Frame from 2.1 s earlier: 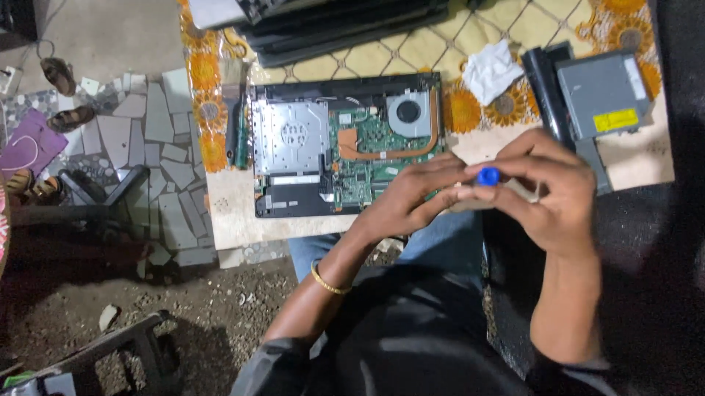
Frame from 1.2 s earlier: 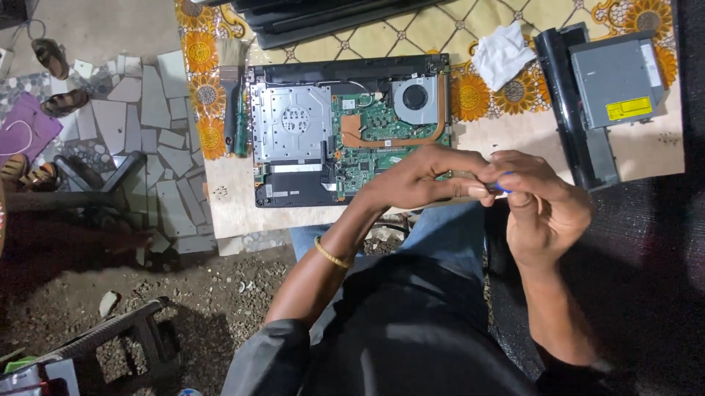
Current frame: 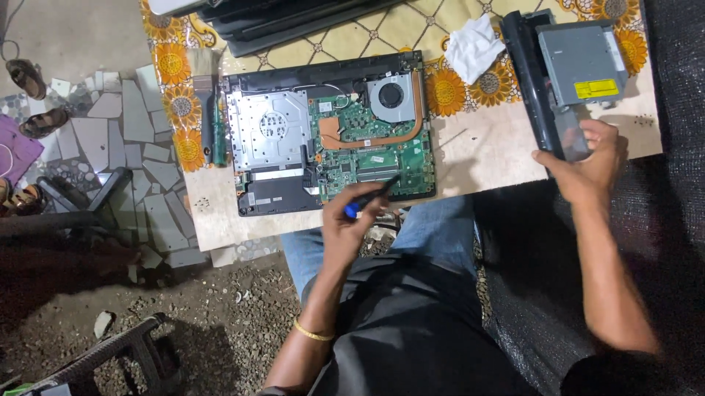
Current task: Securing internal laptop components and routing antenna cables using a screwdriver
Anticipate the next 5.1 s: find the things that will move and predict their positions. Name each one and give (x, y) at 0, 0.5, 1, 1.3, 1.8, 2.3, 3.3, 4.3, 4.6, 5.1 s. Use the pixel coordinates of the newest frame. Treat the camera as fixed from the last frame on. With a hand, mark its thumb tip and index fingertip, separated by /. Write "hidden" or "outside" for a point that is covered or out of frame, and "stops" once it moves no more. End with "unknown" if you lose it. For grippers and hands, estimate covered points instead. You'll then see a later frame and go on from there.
thin screwdriver with blue cap: (388, 185) (493, 177) (495, 189) (456, 219) (374, 237) (340, 212) (335, 210) (292, 156) (353, 183) (325, 158)
large black-handled screwdriver: hidden hidden hidden hidden hidden outside (440, 188) (386, 206) stops
left hand: (380, 202)/(381, 188) (486, 198)/(490, 181) (483, 206)/(497, 186) (438, 247)/(439, 234) (352, 265)/(358, 245) (327, 249)/(333, 243) (342, 211)/(337, 202) (359, 167)/(341, 163) (362, 166)/(349, 168) (350, 162)/(342, 154)
right hand: (539, 152)/(584, 125) (530, 149)/(581, 125) (535, 145)/(589, 120) (529, 146)/(580, 123) (529, 141)/(569, 132) outside (459, 191)/(432, 172) (408, 241)/(402, 219) (408, 239)/(403, 220) (410, 240)/(402, 226)

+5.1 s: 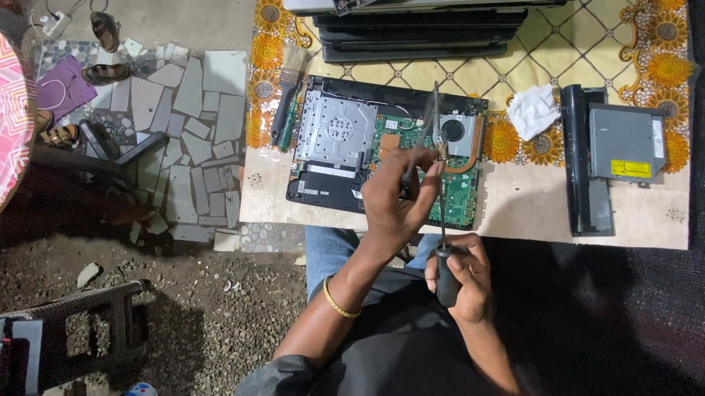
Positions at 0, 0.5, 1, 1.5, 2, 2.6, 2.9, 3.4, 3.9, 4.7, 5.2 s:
thin screwdriver with blue cap: (416, 156) (416, 132) (395, 129) (382, 130) (337, 171) (366, 207) (400, 213) (405, 204) (425, 230) (423, 234) (415, 234)
large black-handled screwdriver: (443, 220) (434, 222) (423, 223) (432, 211) (548, 160) (547, 151) (538, 157) stops
left hand: (437, 166)/(434, 156) (421, 165)/(419, 156) (409, 164)/(408, 167) (419, 166)/(427, 163) (363, 196)/(371, 202) (380, 225)/(387, 225) (419, 225)/(423, 226) (410, 223)/(410, 221) (411, 247)/(414, 240) (409, 250)/(415, 242) (402, 253)/(405, 243)
right hand: (452, 257)/(446, 243) (442, 255)/(438, 239) (433, 253)/(429, 240) (443, 254)/(431, 241) (537, 192)/(558, 177) (539, 184)/(561, 176) (439, 222)/(441, 209) (434, 211)/(433, 210) (491, 181)/(486, 179) (494, 182)/(486, 179) (481, 184)/(477, 184)

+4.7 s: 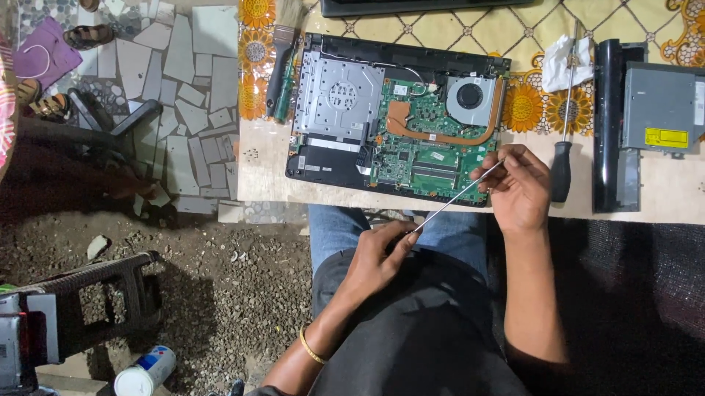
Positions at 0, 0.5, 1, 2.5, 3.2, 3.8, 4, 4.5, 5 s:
thin screwdriver with blue cap: (432, 217) (422, 217) (392, 216) (328, 218) (314, 151) (323, 143) (324, 144) (336, 146) (333, 179)
left hand: (417, 236)/(423, 226) (409, 240)/(412, 228) (350, 263)/(371, 248) (302, 228)/(328, 238) (319, 138)/(334, 143) (327, 132)/(343, 137) (326, 132)/(343, 136) (348, 132)/(358, 139) (356, 165)/(371, 169)
right hand: (511, 158)/(502, 155) (497, 161)/(492, 161) (495, 152)/(489, 149) (408, 193)/(394, 191) (422, 223)/(408, 224) (425, 219)/(411, 223) (426, 219)/(413, 223) (428, 218)/(415, 222) (424, 168)/(411, 160)

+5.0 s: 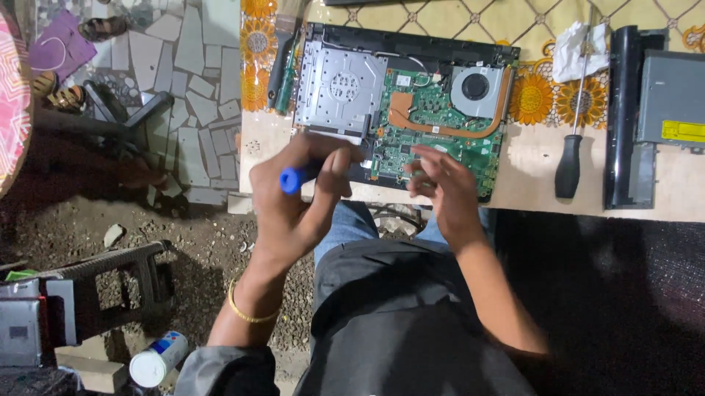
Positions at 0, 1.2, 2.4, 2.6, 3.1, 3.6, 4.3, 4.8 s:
thin screwdriver with blue cap: (322, 168) (348, 194) (322, 115) (325, 115) (331, 102) (354, 76) (389, 62) (387, 70)
left hand: (345, 154)/(361, 158) (336, 208)/(353, 214) (337, 103)/(335, 109) (342, 101)/(340, 109) (355, 96)/(332, 93) (361, 94)/(352, 82) (386, 90)/(382, 76) (404, 101)/(376, 54)
right hand: (425, 160)/(413, 151) (453, 128)/(439, 123) (419, 178)/(402, 184) (424, 177)/(406, 183) (424, 158)/(416, 154) (324, 73)/(326, 48) (362, 78)/(375, 45) (365, 65)/(389, 52)

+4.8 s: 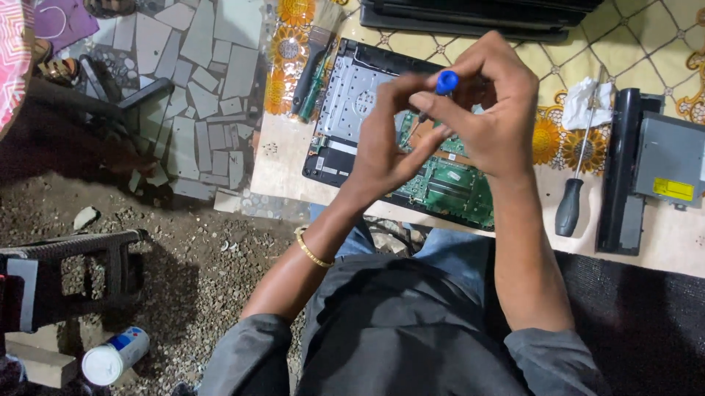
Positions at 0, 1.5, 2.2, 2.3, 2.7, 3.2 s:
thin screwdriver with blue cap: (434, 99) (428, 85) (434, 102) (427, 105) (441, 107) (445, 103)
left hand: (444, 130)/(425, 82) (432, 107)/(434, 82) (435, 124)/(441, 90) (430, 119)/(427, 114) (433, 127)/(425, 114) (433, 123)/(433, 123)
right hand: (415, 92)/(440, 83) (411, 79)/(417, 62) (422, 100)/(445, 98) (408, 106)/(437, 99) (419, 114)/(421, 100) (426, 101)/(437, 106)

